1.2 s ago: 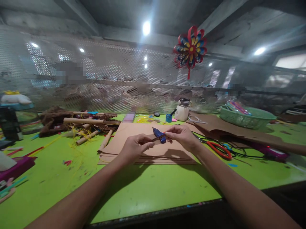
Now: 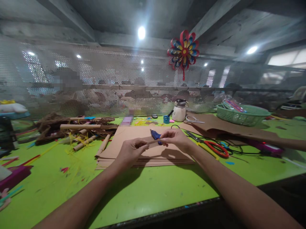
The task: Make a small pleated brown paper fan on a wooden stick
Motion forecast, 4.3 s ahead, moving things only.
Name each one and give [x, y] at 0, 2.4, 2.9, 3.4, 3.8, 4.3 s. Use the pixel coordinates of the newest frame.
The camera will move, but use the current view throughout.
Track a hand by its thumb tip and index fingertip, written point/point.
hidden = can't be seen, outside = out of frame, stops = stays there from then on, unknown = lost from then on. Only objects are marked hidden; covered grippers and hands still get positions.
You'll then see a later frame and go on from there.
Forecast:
small brown paper piece: [152, 142] [136, 136] [142, 139] [153, 150] [155, 157] [159, 157]
left hand: [149, 147]/[149, 148] [134, 136]/[133, 132] [138, 139]/[136, 135] [147, 151]/[150, 146] [152, 166]/[163, 153] [155, 165]/[164, 158]
right hand: [161, 141]/[161, 139] [161, 141]/[163, 146] [162, 148]/[163, 149] [162, 147]/[166, 149] [169, 139]/[167, 137] [170, 138]/[168, 136]

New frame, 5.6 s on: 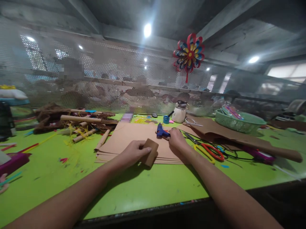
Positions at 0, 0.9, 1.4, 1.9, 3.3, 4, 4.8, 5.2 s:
small brown paper piece: [150, 153] [149, 151] [152, 151] [153, 156] [156, 163] [155, 163] [155, 161] [153, 162]
left hand: [153, 150]/[155, 150] [148, 141]/[149, 142] [151, 142]/[152, 139] [147, 139]/[150, 142] [155, 150]/[150, 158] [157, 148]/[152, 156] stops
right hand: [170, 136]/[170, 136] [154, 143]/[154, 147] [155, 142]/[155, 140] [156, 145]/[155, 143] [157, 147]/[158, 149] [157, 147]/[156, 148] [163, 144]/[157, 144] [155, 146]/[157, 148]

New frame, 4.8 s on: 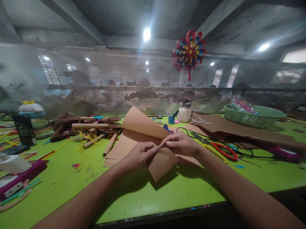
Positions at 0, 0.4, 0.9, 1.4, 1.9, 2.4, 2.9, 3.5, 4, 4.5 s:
small brown paper piece: [162, 163] [159, 164] [162, 161] [164, 164] [168, 158] [167, 159] [166, 157] [165, 161] [164, 155] [156, 155]
left hand: [160, 150]/[157, 157] [160, 150]/[157, 157] [160, 149]/[156, 157] [162, 150]/[156, 158] [161, 153]/[158, 161] [161, 154]/[158, 161] [161, 152]/[154, 157] [160, 151]/[154, 155] [156, 146]/[155, 151] [159, 151]/[162, 153]
right hand: [168, 145]/[163, 145] [161, 147]/[162, 150] [165, 139]/[167, 144] [160, 147]/[162, 148] [164, 142]/[168, 145] [166, 140]/[172, 145] [165, 139]/[171, 145] [164, 141]/[170, 147] [169, 135]/[164, 139] [164, 148]/[166, 152]

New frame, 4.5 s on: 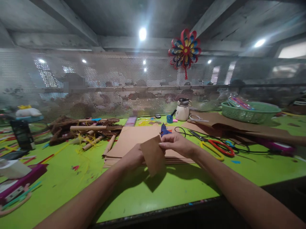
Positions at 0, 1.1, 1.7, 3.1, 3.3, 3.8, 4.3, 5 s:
small brown paper piece: [153, 155] [157, 158] [158, 155] [160, 162] [159, 160] stops
left hand: [157, 150]/[160, 152] [155, 148]/[153, 149] [153, 148]/[153, 145] [156, 152]/[155, 157] [155, 150]/[156, 155] [154, 150]/[157, 153] [154, 150]/[155, 153] [155, 151]/[151, 154]
right hand: [161, 147]/[163, 151] [158, 147]/[159, 147] [161, 146]/[159, 143] [160, 151]/[161, 152] [159, 150]/[161, 151] [158, 150]/[161, 149] [158, 149]/[160, 151] [159, 145]/[165, 149]

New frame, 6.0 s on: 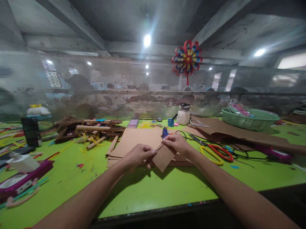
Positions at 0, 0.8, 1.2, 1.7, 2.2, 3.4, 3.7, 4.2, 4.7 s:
small brown paper piece: [164, 157] [164, 157] [165, 156] [164, 159] [163, 159] [159, 163] [160, 160] [159, 157] [156, 151]
left hand: [159, 152]/[155, 159] [159, 152]/[154, 158] [160, 153]/[157, 160] [155, 155]/[151, 157] [160, 153]/[156, 160] [158, 154]/[156, 157] [155, 154]/[153, 155] [152, 151]/[152, 151] [158, 158]/[163, 157]
right hand: [164, 142]/[165, 145] [164, 143]/[163, 143] [165, 142]/[163, 141] [164, 147]/[162, 144] [164, 148]/[163, 145] [161, 154]/[161, 157] [163, 151]/[163, 156] [168, 146]/[160, 143] [163, 150]/[162, 154]

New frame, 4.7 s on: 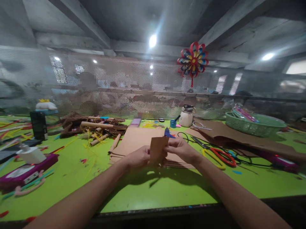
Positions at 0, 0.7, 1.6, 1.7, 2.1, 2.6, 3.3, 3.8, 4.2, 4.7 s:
small brown paper piece: [158, 151] [160, 157] [163, 156] [164, 157] [162, 160] [161, 157] [161, 157] [162, 158] stops
left hand: [161, 158]/[165, 157] [158, 149]/[156, 150] [159, 149]/[159, 147] [159, 148]/[160, 147] [162, 152]/[161, 157] [159, 151]/[157, 158] [159, 150]/[157, 157] [159, 150]/[156, 158] [159, 152]/[154, 160] [159, 154]/[155, 160]
right hand: [166, 150]/[164, 154] [163, 150]/[163, 150] [166, 147]/[164, 144] [165, 148]/[163, 146] [163, 153]/[161, 150] [163, 152]/[161, 150] [162, 150]/[162, 153] [164, 148]/[165, 155] [164, 149]/[166, 154] [167, 146]/[171, 150]

